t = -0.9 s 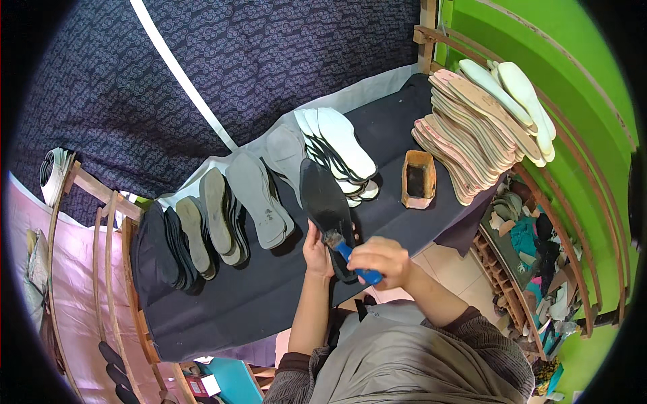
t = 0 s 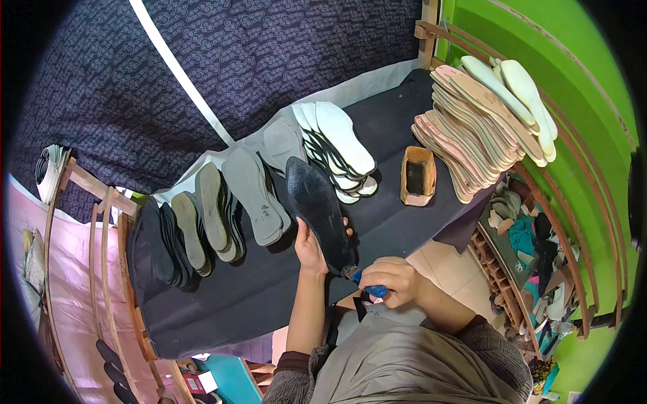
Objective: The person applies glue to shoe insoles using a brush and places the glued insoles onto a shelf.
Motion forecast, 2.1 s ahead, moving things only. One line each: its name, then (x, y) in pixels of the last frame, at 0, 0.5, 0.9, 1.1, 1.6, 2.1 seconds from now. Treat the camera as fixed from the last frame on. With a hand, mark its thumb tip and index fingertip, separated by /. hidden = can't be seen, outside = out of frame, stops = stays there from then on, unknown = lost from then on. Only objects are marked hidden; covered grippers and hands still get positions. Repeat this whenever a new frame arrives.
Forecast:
black insole: (322, 215) (320, 216) (320, 215) (321, 217) (322, 214) (240, 251)
blue-handled glue brush: (364, 282) (368, 270) (393, 232) (435, 192) (420, 193) (400, 201)
left hand: (296, 217)/(326, 202) (294, 217)/(325, 203) (294, 217)/(323, 203) (295, 217)/(323, 202) (294, 215)/(325, 202) (217, 270)/(237, 240)
right hand: (367, 292)/(366, 282) (375, 278)/(371, 270) (398, 248)/(397, 239) (442, 215)/(438, 195) (430, 216)/(430, 188) (292, 313)/(284, 258)

